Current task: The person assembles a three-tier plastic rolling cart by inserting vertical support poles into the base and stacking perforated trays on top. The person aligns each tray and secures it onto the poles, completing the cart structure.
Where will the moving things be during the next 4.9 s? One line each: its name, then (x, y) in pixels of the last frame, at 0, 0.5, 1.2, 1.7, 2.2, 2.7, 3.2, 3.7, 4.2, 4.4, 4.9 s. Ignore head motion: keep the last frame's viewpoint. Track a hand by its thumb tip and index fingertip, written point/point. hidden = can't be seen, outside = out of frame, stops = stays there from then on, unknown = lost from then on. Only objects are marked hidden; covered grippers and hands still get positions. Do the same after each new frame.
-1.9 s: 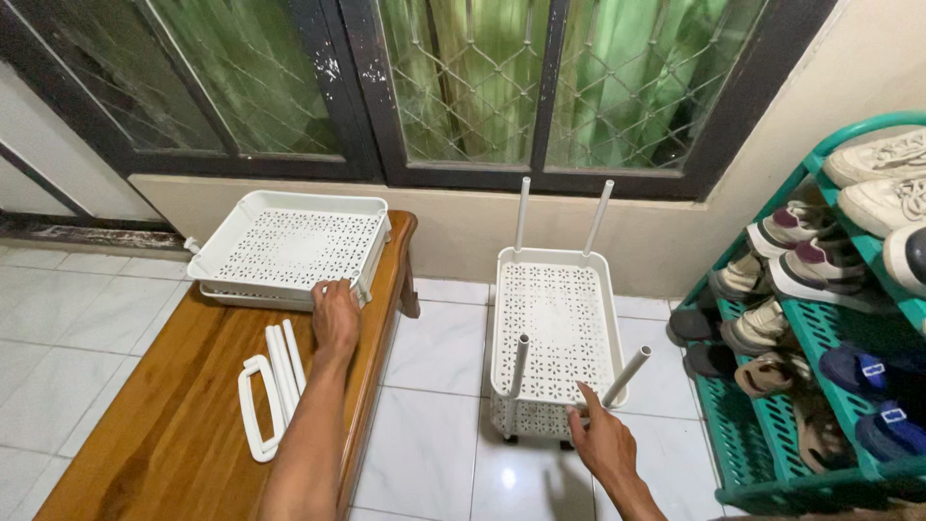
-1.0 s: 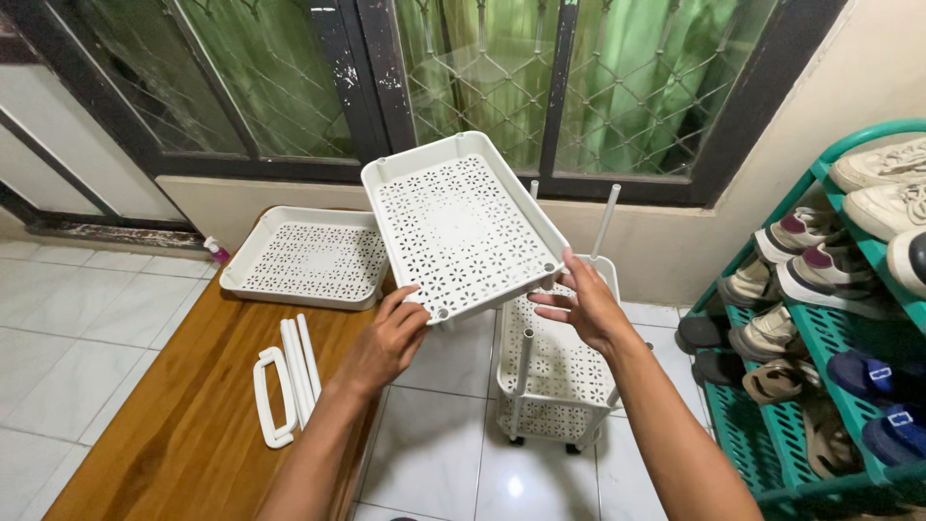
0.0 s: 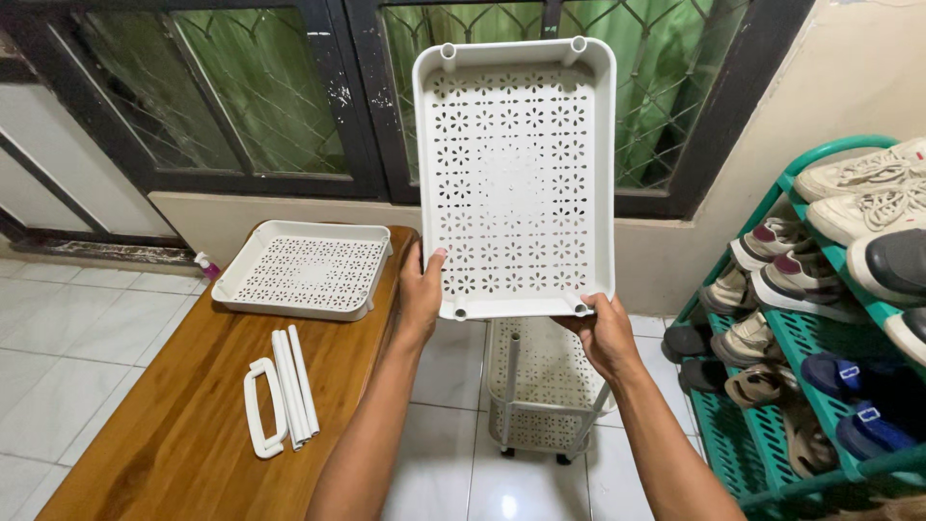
white perforated plastic tray: (514, 181) (567, 120) (546, 186) (553, 198) (603, 154) (580, 277) (560, 282) (566, 287) (567, 254) stops
left hand: (440, 250)/(440, 237) (557, 227)/(539, 197) (448, 225)/(471, 222) (479, 229)/(479, 221) (460, 192)/(481, 170) (466, 220)/(510, 218) (472, 248)/(482, 209) (476, 250)/(485, 218) (492, 262)/(499, 239) stops
right hand: (587, 296)/(577, 279) (560, 268)/(618, 244) (632, 271)/(615, 262) (627, 281)/(616, 270) (711, 225)/(658, 209) (690, 233)/(644, 226) (676, 250)/(663, 221) (674, 249)/(667, 221) (656, 254)/(650, 247) (648, 276)/(647, 261) (646, 299)/(645, 270)

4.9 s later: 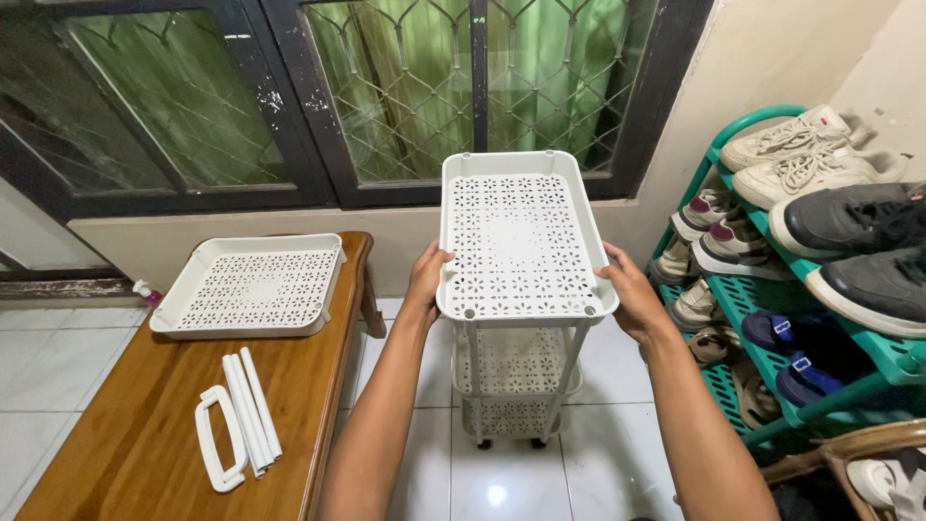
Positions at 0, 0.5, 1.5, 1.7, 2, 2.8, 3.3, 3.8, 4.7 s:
white plastic rolling cart: (515, 366) (515, 366) (515, 366) (515, 366) (515, 366) (515, 366) (516, 367) (510, 366) (499, 352)
left hand: (450, 254)/(455, 233) (450, 258)/(456, 238) (462, 317)/(478, 311) (466, 320)/(477, 310) (468, 320)/(474, 309) (471, 324)/(478, 312) (489, 347)/(466, 320) (463, 374)/(459, 356) (484, 381)/(474, 372)
right hand: (599, 270)/(596, 243) (598, 268)/(595, 243) (608, 304)/(585, 302) (609, 307)/(585, 307) (610, 310)/(585, 310) (588, 316)/(582, 310) (588, 354)/(578, 332) (563, 376)/(557, 361) (622, 253)/(613, 249)

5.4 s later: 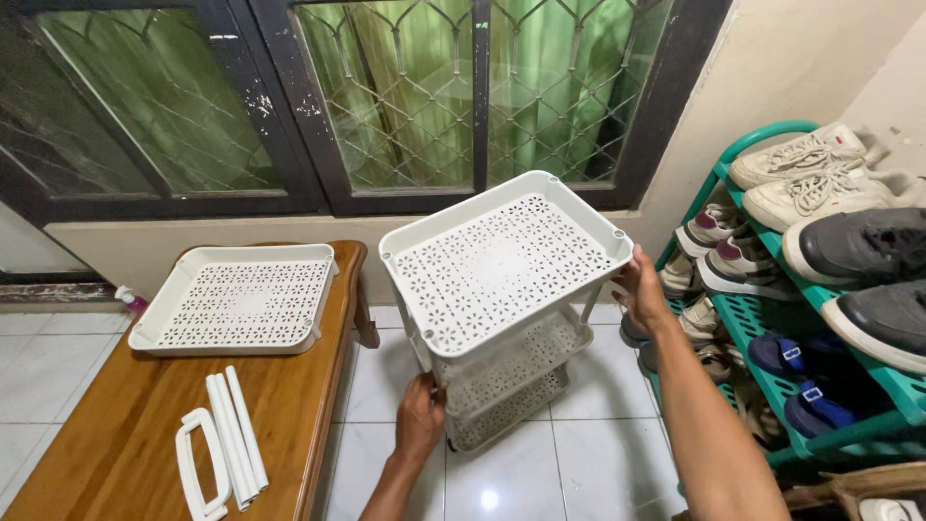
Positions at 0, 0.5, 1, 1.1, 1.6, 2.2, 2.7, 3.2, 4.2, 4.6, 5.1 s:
white perforated plastic tray: (502, 263) (492, 248) (495, 254) (495, 254) (491, 256) (513, 255) (539, 246) (535, 242) (534, 241) (525, 242) (523, 243)
white plastic rolling cart: (506, 362) (485, 346) (487, 355) (487, 355) (477, 352) (492, 350) (523, 360) stops
left hand: (442, 388)/(439, 376) (406, 312)/(384, 295) (449, 333)/(433, 316) (478, 353)/(464, 334) (570, 372)/(543, 342) (531, 357)/(528, 336) (476, 331)/(482, 318) (475, 330)/(483, 325) (479, 330)/(486, 323) (476, 334)/(485, 330) (471, 306)/(479, 304)
right hand: (640, 249)/(607, 252) (588, 336)/(578, 314) (622, 320)/(606, 314) (634, 295)/(621, 289) (601, 242)/(582, 251) (619, 266)/(595, 277) (606, 322)/(588, 320) (599, 314)/(578, 319) (606, 311)/(581, 318) (599, 304)/(576, 314) (597, 307)/(575, 314)

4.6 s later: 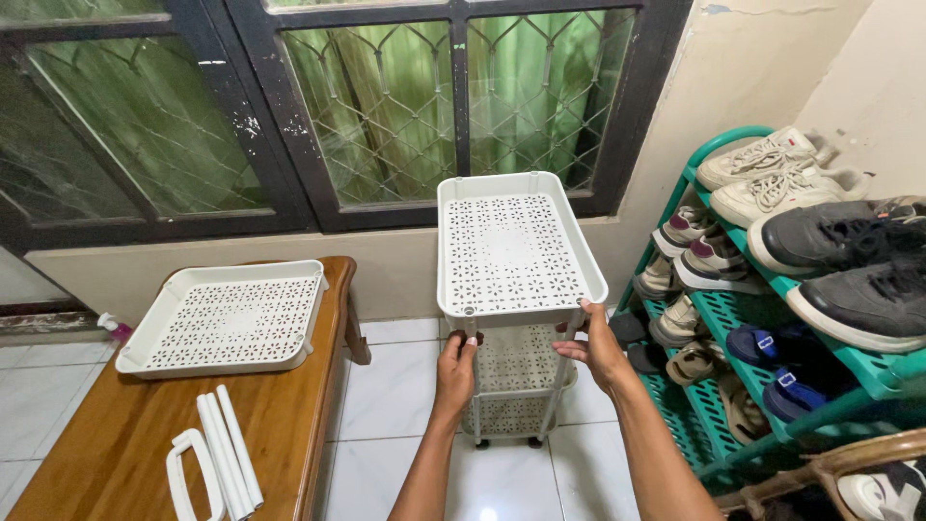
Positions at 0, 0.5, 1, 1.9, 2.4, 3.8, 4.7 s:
left hand: (473, 339)/(481, 335) (466, 311)/(473, 310) (470, 318)/(461, 302) (474, 317)/(467, 303) (472, 316)/(466, 303) (500, 297)/(478, 262) (582, 272)/(562, 233)
right hand: (588, 302)/(567, 313) (587, 304)/(566, 314) (606, 307)/(570, 313) (584, 304)/(570, 316) (579, 305)/(567, 319) (598, 294)/(593, 262) (601, 294)/(595, 264)

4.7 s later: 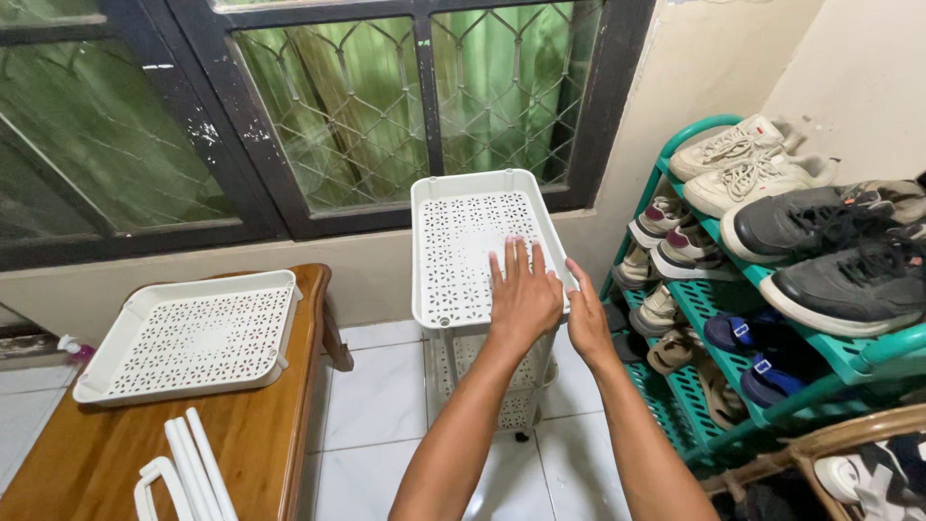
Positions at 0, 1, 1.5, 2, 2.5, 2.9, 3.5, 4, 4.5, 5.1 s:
white perforated plastic tray: (483, 250) (488, 251) (478, 256) (473, 261) (468, 250) (474, 257) (479, 270) stops
left hand: (554, 267)/(533, 229) (403, 296)/(407, 288) (369, 271)/(369, 269) (454, 332)/(408, 321) (412, 308)/(397, 290) (378, 296)/(381, 277) (369, 298)/(381, 280) (393, 300)/(369, 276) (390, 300)/(369, 272) (413, 323)/(396, 312)
right hand: (574, 288)/(568, 259) (560, 297)/(557, 285) (537, 307)/(539, 287) (542, 266)/(574, 257) (539, 272)/(576, 232) (582, 254)/(586, 249) (590, 295)/(586, 286) (593, 296)/(590, 285) (595, 294)/(590, 284) (543, 329)/(575, 302)

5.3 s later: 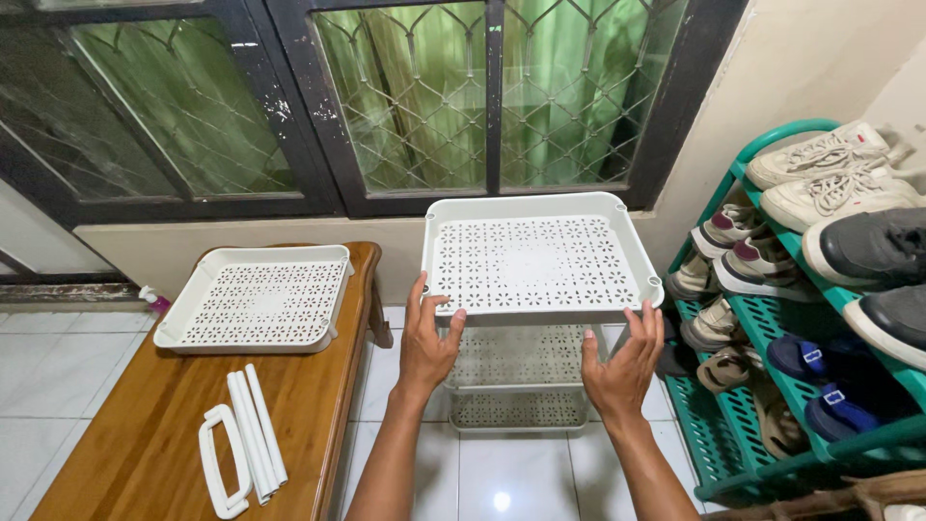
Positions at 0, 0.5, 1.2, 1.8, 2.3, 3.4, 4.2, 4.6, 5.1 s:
white support pole: (268, 421) (268, 421) (268, 421) (279, 403) (290, 387) (334, 334) (415, 226) (407, 224) (416, 228)
left hand: (462, 312)/(446, 298) (404, 355)/(370, 318) (286, 464)/(266, 450) (283, 457)/(272, 444) (285, 415)/(280, 410) (342, 353)/(346, 342) (423, 252)/(427, 233) (419, 251)/(424, 233) (422, 258)/(421, 238)
right hand: (588, 333)/(629, 308) (444, 376)/(445, 338) (296, 453)/(310, 432) (306, 455)/(321, 426) (329, 419)/(329, 422) (369, 384)/(363, 380) (438, 299)/(429, 293) (453, 299)/(446, 284) (487, 316)/(485, 306)

